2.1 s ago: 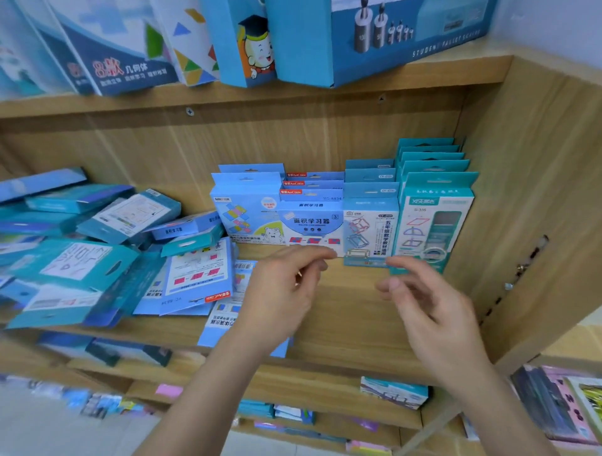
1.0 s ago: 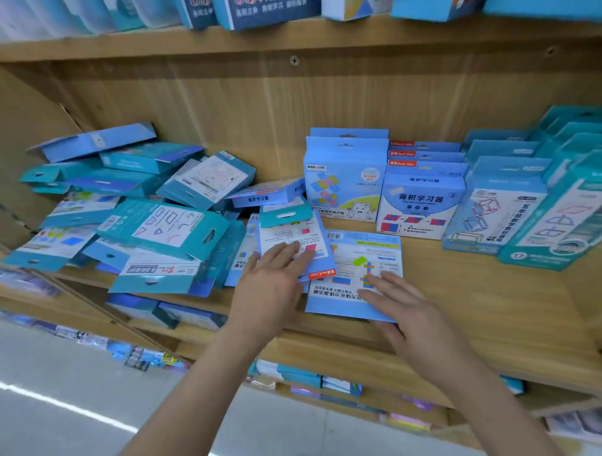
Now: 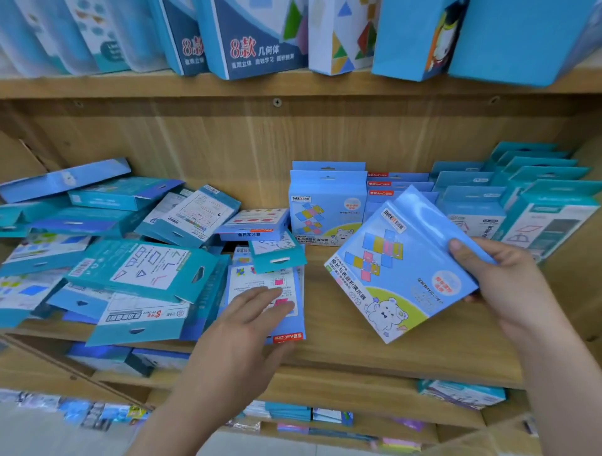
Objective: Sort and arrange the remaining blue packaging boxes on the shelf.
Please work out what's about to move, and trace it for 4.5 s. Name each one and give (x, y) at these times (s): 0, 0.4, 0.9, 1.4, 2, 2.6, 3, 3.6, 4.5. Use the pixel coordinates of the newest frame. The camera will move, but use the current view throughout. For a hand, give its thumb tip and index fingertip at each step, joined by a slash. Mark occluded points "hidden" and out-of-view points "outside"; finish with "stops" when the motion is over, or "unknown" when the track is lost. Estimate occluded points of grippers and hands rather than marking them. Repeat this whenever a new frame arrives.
light blue box with bear and cube nets: (406, 265) (405, 260) (390, 264) (475, 250) (512, 247) (357, 201) (337, 197) (337, 204) (320, 216)
teal and white window box with shape drawings: (277, 252) (277, 252) (285, 235) (354, 276) (444, 333) stops
blue and white area learner box: (254, 224) (254, 224) (254, 224) (254, 224) (254, 224) (265, 223) (257, 204) (380, 306) (379, 308)
left hand: (292, 351)/(290, 310) (308, 268)/(304, 231) (248, 255)/(270, 228) (283, 262)/(292, 249) (344, 314)/(353, 278) (233, 233)/(246, 220) (200, 208)/(222, 194) (364, 345)/(374, 331) (321, 287)/(306, 251)
right hand: (451, 238)/(440, 244) (439, 234)/(429, 242) (416, 239)/(407, 244) (519, 226)/(495, 233) (517, 222)/(517, 221) (381, 174)/(375, 189) (358, 161)/(355, 176) (360, 171)/(359, 183) (334, 189)/(335, 192)

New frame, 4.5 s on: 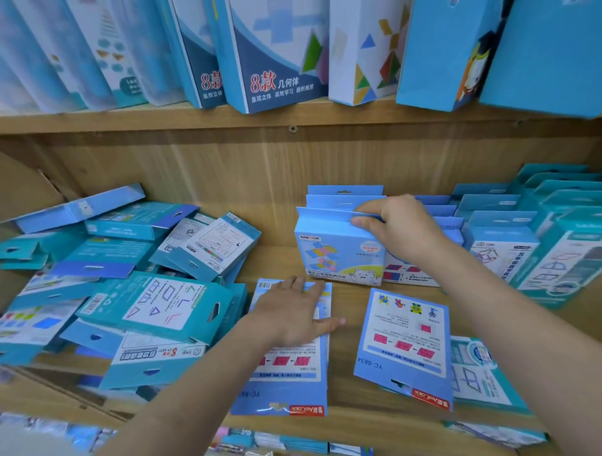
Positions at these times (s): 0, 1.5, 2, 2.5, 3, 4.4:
blue and white area learner box: (405, 344) (405, 344) (416, 331) (426, 274) (460, 280) (433, 264)
left hand: (342, 319)/(323, 278) (354, 264)/(354, 220) (381, 370)/(408, 339) (378, 255)/(387, 251) (450, 254)/(435, 248) (408, 274)/(429, 240)
right hand: (353, 216)/(354, 218) (441, 300)/(435, 259) (473, 396)/(464, 343) (465, 396)/(459, 333) (532, 333)/(534, 280) (503, 275)/(487, 237)

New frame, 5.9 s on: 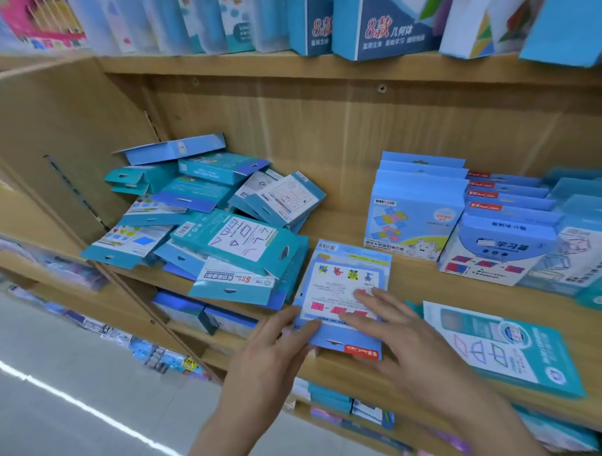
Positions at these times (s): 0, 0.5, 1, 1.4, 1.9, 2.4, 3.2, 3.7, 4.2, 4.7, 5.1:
teal and white window box with shape drawings: (499, 348) (499, 348) (499, 348) (499, 348) (499, 348) (499, 348) (492, 339) (492, 314) (538, 301) outside outside
blue and white area learner box: (340, 303) (369, 285) (388, 296) (485, 280) (495, 259) (492, 258) stops
left hand: (313, 340)/(318, 319) (329, 304)/(323, 267) (352, 308)/(342, 288) (449, 287)/(448, 265) (474, 263)/(462, 255) (470, 260)/(460, 254) (458, 369)/(459, 290) (468, 316)/(460, 255) (485, 258)/(492, 255) outside outside
right hand: (346, 352)/(331, 311) (414, 257)/(402, 263) (423, 287)/(430, 261) (553, 293)/(566, 252) (528, 281)/(545, 246) (522, 282)/(544, 245) (501, 367)/(515, 291) (473, 365)/(493, 285) (491, 351)/(557, 292) outside outside

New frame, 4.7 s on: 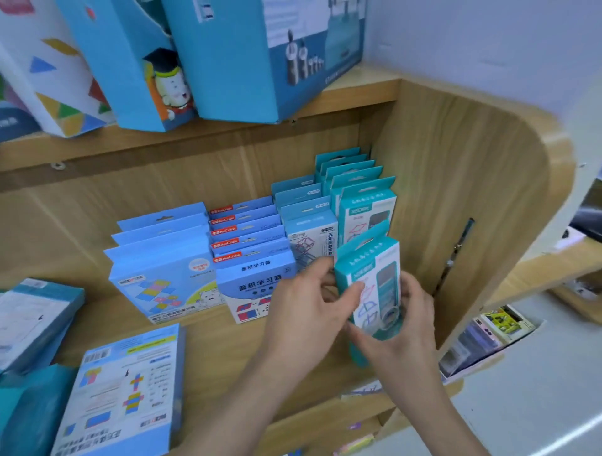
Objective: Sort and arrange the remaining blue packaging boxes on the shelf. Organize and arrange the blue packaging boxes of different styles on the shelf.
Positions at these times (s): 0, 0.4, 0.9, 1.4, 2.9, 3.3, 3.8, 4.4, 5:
teal and white window box with shape drawings: (373, 291) (381, 234) (375, 219) (378, 227) hidden hidden hidden hidden hidden
left hand: (361, 283)/(350, 264) (363, 231)/(347, 203) (357, 231)/(342, 184) (358, 233)/(334, 189) outside outside outside outside outside
right hand: (343, 330)/(389, 272) (372, 297)/(393, 238) (363, 247)/(371, 201) (372, 240)/(376, 196) (37, 332)/outside outside outside outside outside

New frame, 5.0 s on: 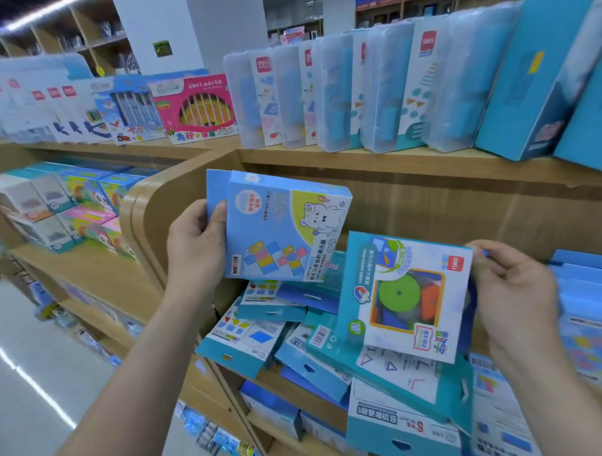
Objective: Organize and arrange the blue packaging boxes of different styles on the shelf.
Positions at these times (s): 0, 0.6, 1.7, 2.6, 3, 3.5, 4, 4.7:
light blue box with bear and cube nets: (280, 228) (380, 249) outside outside outside outside stops
teal deli box with green disc in window: (406, 296) (497, 395) outside outside outside outside (548, 260) (494, 263)
teal box with white instruction panel: (418, 296) (418, 296) (418, 296) (418, 296) (418, 296) (418, 296) (433, 298) (417, 278)
left hand: (221, 199)/(230, 212) (328, 210)/(332, 224) outside outside outside/(594, 320) outside (452, 294)/(438, 259) (424, 299)/(427, 304)
right hand: (466, 245)/(460, 251) (544, 332)/(533, 338) outside outside outside outside (557, 256)/(578, 226) (508, 259)/(509, 234)

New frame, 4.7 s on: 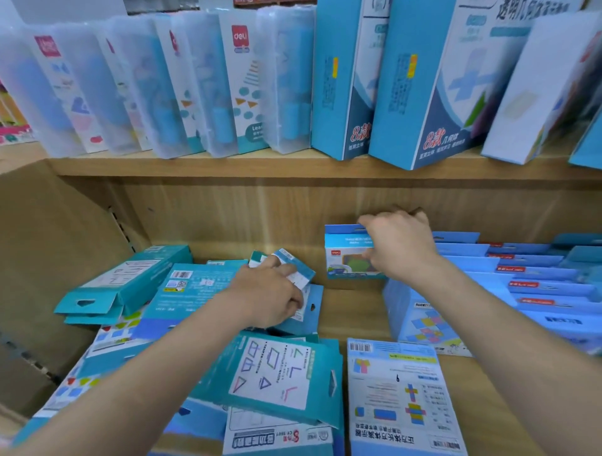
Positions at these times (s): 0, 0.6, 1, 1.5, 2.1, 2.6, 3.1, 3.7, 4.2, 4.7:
teal deli box with green disc in window: (353, 252) (351, 271) (357, 268) stops
light blue box with bear and cube nets: (400, 400) (400, 400) (400, 400) (400, 400) (400, 400) (401, 395) (506, 404) (545, 423) (453, 342) (457, 331)
teal box with white instruction panel: (293, 277) (285, 297) (301, 297) stops
left hand: (298, 299)/(305, 301) (303, 280)/(303, 285) (341, 263)/(335, 247) (347, 261)/(344, 236) (386, 392)/(377, 387) outside/(391, 445) (514, 382)/(460, 334) outside/(506, 416) (423, 355)/(422, 322) (439, 338)/(412, 307)
right hand: (362, 246)/(360, 224) (371, 259)/(361, 246) (391, 228)/(393, 216) (431, 259)/(424, 244) (437, 400)/(429, 370) outside/(425, 403) (569, 415)/(558, 373) outside (601, 391)/(601, 349) (579, 377)/(566, 327)

